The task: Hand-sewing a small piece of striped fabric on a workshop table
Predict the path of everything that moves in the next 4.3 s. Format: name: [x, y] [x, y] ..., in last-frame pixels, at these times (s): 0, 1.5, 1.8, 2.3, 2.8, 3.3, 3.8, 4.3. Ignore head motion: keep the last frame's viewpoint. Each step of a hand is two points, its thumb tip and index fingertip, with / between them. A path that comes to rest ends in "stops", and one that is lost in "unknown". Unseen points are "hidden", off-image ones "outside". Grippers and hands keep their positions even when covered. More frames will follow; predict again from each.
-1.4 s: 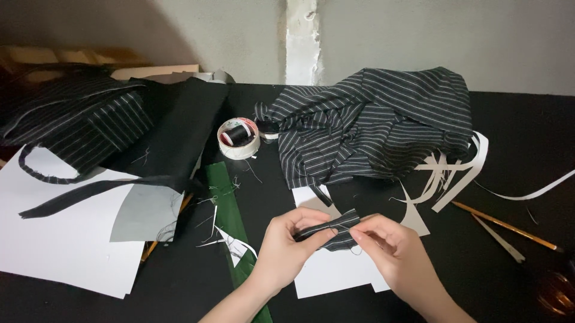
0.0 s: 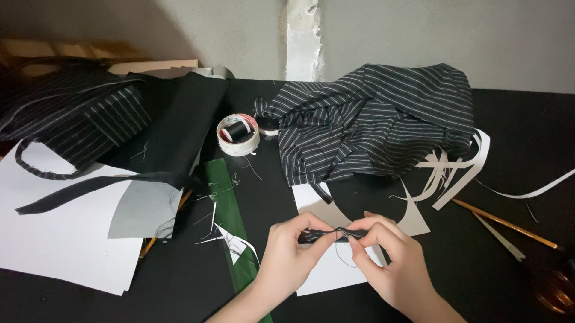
small striped fabric piece: [331, 236] [343, 224] [341, 225] [357, 244] [353, 254] [353, 255] [360, 270] [348, 245]
sewing needle with black thread: [344, 232] hidden hidden hidden [411, 185] [394, 201] [376, 218] [356, 237]
left hand: [338, 233]/[334, 236] [336, 240]/[336, 242] [334, 240]/[334, 242] [348, 256]/[344, 258] [357, 257]/[352, 253] [354, 255]/[356, 252] [355, 266]/[346, 252] [351, 243]/[351, 245]
right hand: [354, 244]/[360, 256] [344, 234]/[346, 247] [341, 236]/[347, 230] [347, 244]/[347, 247] [421, 189]/[422, 198] [378, 214]/[354, 214] [359, 257]/[341, 255] [359, 243]/[362, 254]

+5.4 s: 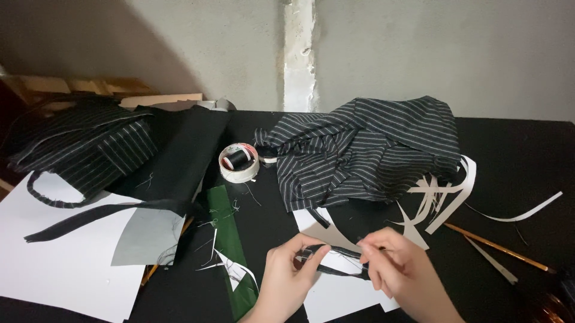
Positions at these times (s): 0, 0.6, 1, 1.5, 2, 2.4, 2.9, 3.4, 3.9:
small striped fabric piece: [336, 260] [332, 259] [332, 260] [333, 265] [331, 264] [339, 254] [337, 251] stops
sewing needle with black thread: [359, 240] [341, 254] [342, 255] [340, 259] [339, 259] [337, 260] hidden hidden hidden
left hand: [327, 249]/[327, 253] [331, 251]/[327, 253] [334, 256]/[328, 255] [324, 264]/[333, 260] [325, 264]/[331, 261] [326, 264]/[331, 262] [329, 265]/[331, 265] [334, 274]/[338, 274] [335, 274]/[339, 275]
right hand: [363, 246]/[359, 259] [349, 264]/[350, 274] [350, 262]/[351, 275] [346, 267]/[350, 278] [344, 262]/[341, 267] [342, 265]/[343, 263] [341, 265]/[340, 266] [340, 258]/[347, 271] [344, 259]/[347, 270]

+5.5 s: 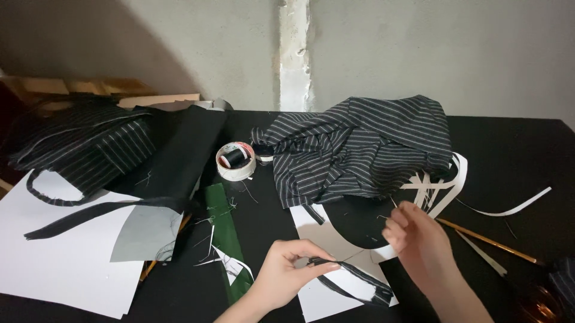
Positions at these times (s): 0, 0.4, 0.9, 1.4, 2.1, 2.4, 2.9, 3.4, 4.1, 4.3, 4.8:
small striped fabric piece: [349, 280] [348, 292] [337, 291] [326, 253] [330, 269] [333, 273] [332, 276] [334, 276] [323, 279] stops
sewing needle with black thread: [394, 203] hidden hidden hidden hidden hidden [345, 250] [343, 250] [341, 251] [337, 255] hidden
left hand: [337, 267]/[335, 262] [337, 280]/[332, 260] [339, 286]/[344, 258] [340, 264]/[335, 237] [335, 255]/[332, 246] [337, 259]/[332, 252] [333, 255]/[329, 253] [338, 262]/[331, 246] [334, 259]/[329, 252] [336, 263]/[332, 257] [336, 261]/[331, 250]
right hand: [401, 206]/[408, 218] [368, 251]/[357, 242] [342, 288]/[347, 283] [346, 250]/[341, 248] [343, 250]/[339, 260] [344, 250]/[347, 264] [344, 255]/[342, 254] [346, 251]/[348, 254] [346, 256]/[345, 264] [343, 257]/[344, 264] [346, 258]/[342, 258]

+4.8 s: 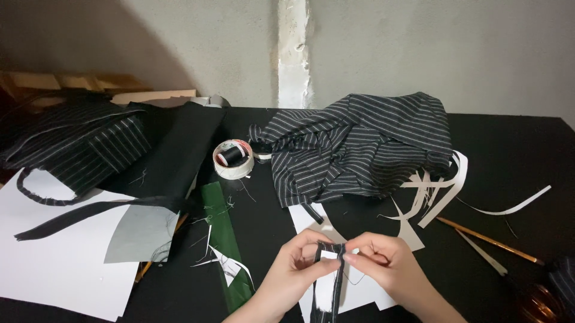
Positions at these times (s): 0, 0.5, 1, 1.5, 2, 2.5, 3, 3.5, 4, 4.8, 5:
left hand: [338, 262]/[332, 251] [340, 262]/[332, 249] [340, 262]/[338, 266] [339, 260]/[345, 257] [338, 265]/[326, 262] [339, 266]/[330, 263] [339, 262]/[331, 243] [339, 269]/[335, 253] [335, 267]/[342, 254] [330, 255]/[332, 244] [330, 258]/[334, 251]
right hand: [347, 259]/[343, 258] [346, 256]/[349, 259] [347, 249]/[355, 260] [348, 256]/[353, 262] [350, 267]/[345, 263] [346, 264]/[348, 264] [346, 261]/[348, 268] [344, 263]/[346, 270] [344, 259]/[341, 270] [337, 268]/[346, 277] [336, 271]/[346, 278]

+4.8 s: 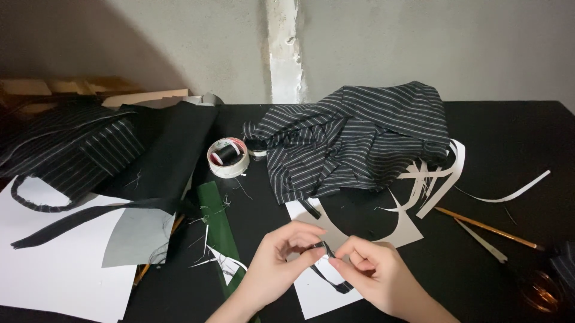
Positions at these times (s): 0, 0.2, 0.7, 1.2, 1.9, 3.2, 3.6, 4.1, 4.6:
small striped fabric piece: [329, 267] [329, 269] [337, 276] [331, 299] [329, 300] [320, 256] [320, 255] [312, 243] [315, 245]
sewing needle with black thread: [328, 257] [328, 258] hidden hidden hidden [335, 248] [337, 243] [335, 243] [330, 243]
left hand: [325, 251]/[327, 239] [325, 254]/[329, 247] [325, 254]/[326, 243] [326, 281]/[323, 272] [334, 297]/[325, 264] [332, 254]/[334, 251] [329, 250]/[329, 249] [318, 241]/[318, 240] [322, 244]/[320, 242]
right hand: [333, 263]/[343, 272] [332, 266]/[343, 273] [343, 256]/[341, 265] [384, 238]/[351, 215] [342, 295]/[351, 293] [340, 253]/[342, 259] [342, 245]/[343, 251] [345, 249]/[335, 251] [339, 252]/[329, 240]

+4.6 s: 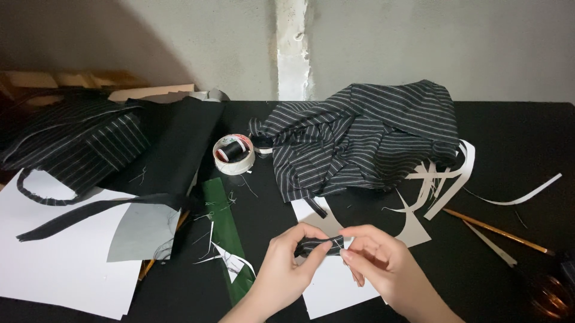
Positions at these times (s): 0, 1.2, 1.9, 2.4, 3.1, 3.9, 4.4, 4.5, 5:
sewing needle with black thread: [337, 244] [338, 245] [337, 244] [343, 240] [345, 245] [352, 251] [352, 252] [349, 251] [341, 235]
left hand: [328, 245]/[326, 243] [328, 244]/[327, 242] [327, 245]/[327, 242] [321, 232]/[323, 235] [323, 237]/[328, 238] [329, 244]/[333, 243] [330, 245]/[336, 244] [330, 245]/[332, 243] [325, 242]/[325, 240]
right hand: [345, 254]/[335, 241] [345, 251]/[331, 245] [344, 253]/[334, 246] [348, 245]/[347, 251] [347, 256]/[354, 257] [357, 261]/[367, 264] [355, 260]/[363, 264] [352, 257]/[360, 260] [351, 248]/[339, 234]

